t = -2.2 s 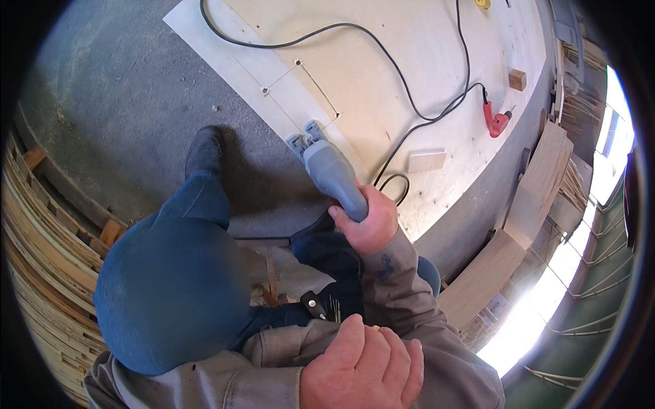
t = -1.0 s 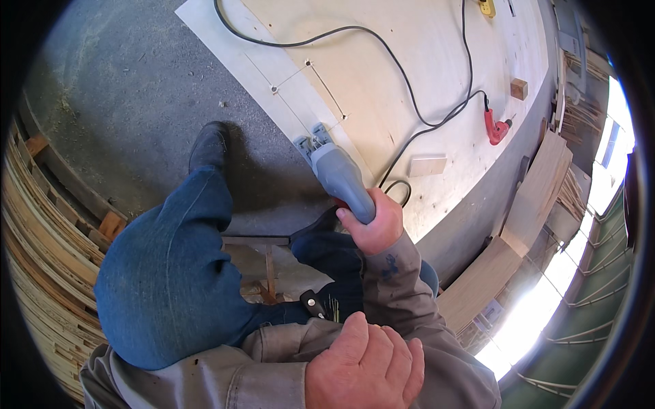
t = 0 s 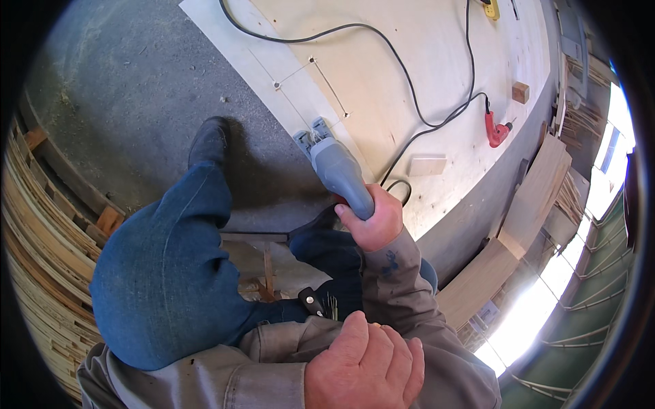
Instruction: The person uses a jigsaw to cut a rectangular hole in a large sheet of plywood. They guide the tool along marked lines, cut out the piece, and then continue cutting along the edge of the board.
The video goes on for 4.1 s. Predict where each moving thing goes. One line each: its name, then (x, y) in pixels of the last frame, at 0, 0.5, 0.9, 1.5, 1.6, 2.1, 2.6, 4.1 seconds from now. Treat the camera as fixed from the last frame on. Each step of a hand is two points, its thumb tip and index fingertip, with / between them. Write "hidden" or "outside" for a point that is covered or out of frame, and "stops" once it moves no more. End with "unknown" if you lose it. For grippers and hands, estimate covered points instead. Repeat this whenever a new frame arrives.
right hand: (345, 208)/(357, 190) (343, 206)/(356, 189) (339, 206)/(361, 178) (339, 204)/(360, 178) (339, 204)/(360, 178) (338, 202)/(358, 178) (338, 202)/(359, 174) (350, 212)/(368, 180)

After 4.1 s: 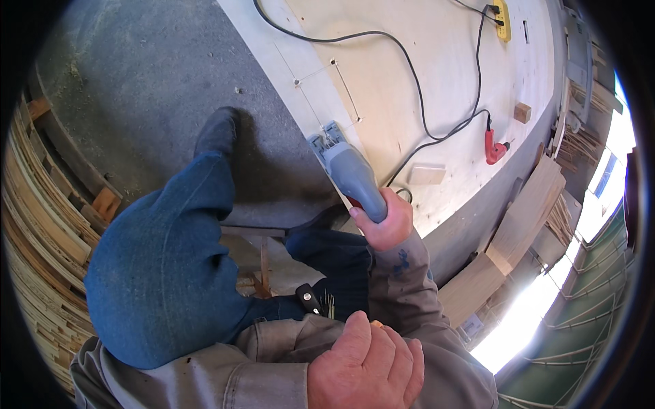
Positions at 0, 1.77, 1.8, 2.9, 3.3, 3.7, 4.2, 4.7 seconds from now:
gray and red corded jigsaw: (351, 173) (351, 169) (351, 169) (349, 164) (348, 163) stops
left hand: (395, 360)/(397, 343) (400, 369)/(412, 339) (400, 369)/(412, 339) (398, 376)/(409, 345) stops
right hand: (355, 213)/(374, 184) (356, 211)/(374, 176) (356, 211)/(374, 176) (352, 205)/(372, 174) (350, 203)/(370, 175) stops

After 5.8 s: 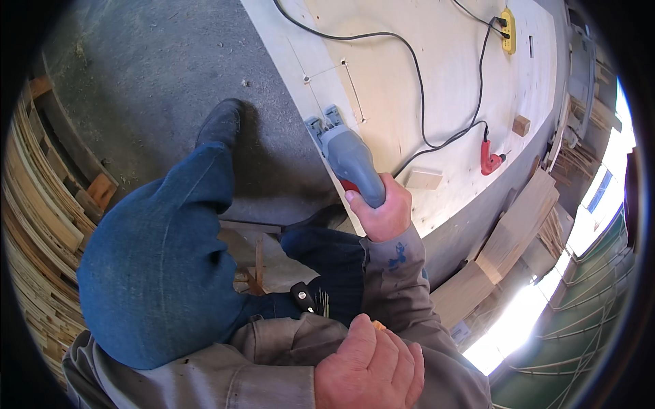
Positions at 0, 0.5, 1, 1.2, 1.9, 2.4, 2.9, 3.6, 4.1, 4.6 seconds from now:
right hand: (350, 196)/(369, 173) (350, 195)/(370, 173) (351, 193)/(369, 173) (350, 195)/(370, 170) (349, 191)/(369, 169) (349, 190)/(369, 168) (348, 190)/(369, 165) (347, 189)/(369, 163) stops

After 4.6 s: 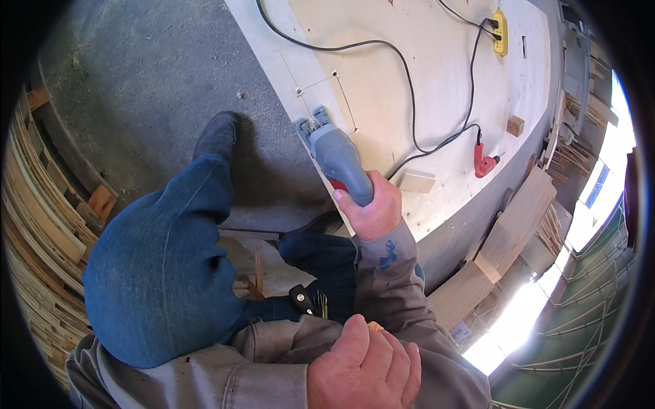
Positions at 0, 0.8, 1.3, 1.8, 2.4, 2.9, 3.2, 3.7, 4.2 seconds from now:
gray and red corded jigsaw: (338, 155) (338, 153) (336, 151) (335, 149) (334, 146) (333, 144) (333, 144) (333, 142) (331, 139)

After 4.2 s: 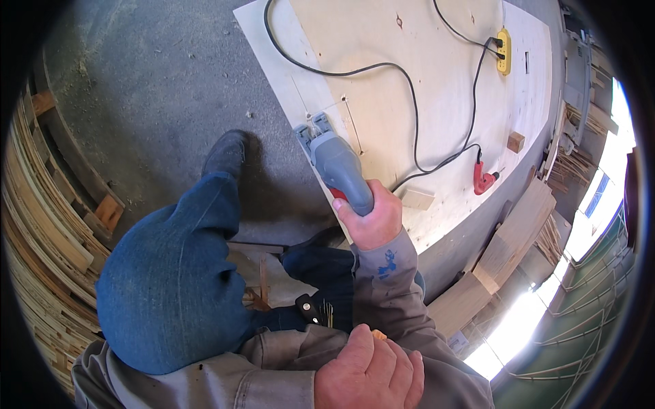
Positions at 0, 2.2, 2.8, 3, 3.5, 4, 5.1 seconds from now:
gray and red corded jigsaw: (338, 164) (334, 156) stops
left hand: (396, 392)/(408, 359) (401, 385)/(414, 353) (397, 385)/(410, 348) (399, 387)/(411, 351) (344, 342)/(373, 324) (406, 392)/(420, 355) outside/(400, 382)

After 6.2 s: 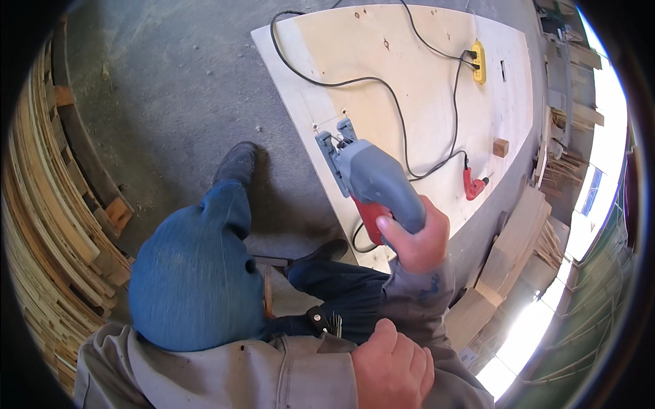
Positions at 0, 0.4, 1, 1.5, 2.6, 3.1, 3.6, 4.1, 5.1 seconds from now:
gray and red corded jigsaw: (372, 184) (382, 230) (368, 274) (355, 265) (327, 249) (326, 249) (322, 246) (299, 251) (306, 150)
left hand: (413, 383)/(413, 361) (380, 360)/(400, 343) (340, 319)/(345, 298) (336, 312)/(343, 276) (312, 262)/(318, 248) (324, 276)/(322, 257) (316, 273)/(314, 254) (298, 263)/(297, 243) (302, 147)/(291, 137)
right hand: (383, 220)/(396, 205) (385, 265)/(393, 251) (357, 291)/(362, 276) (346, 274)/(347, 263) (322, 278)/(329, 241) (320, 274)/(321, 248) (319, 275)/(321, 250) (339, 289)/(351, 262) (463, 279)/(472, 265)

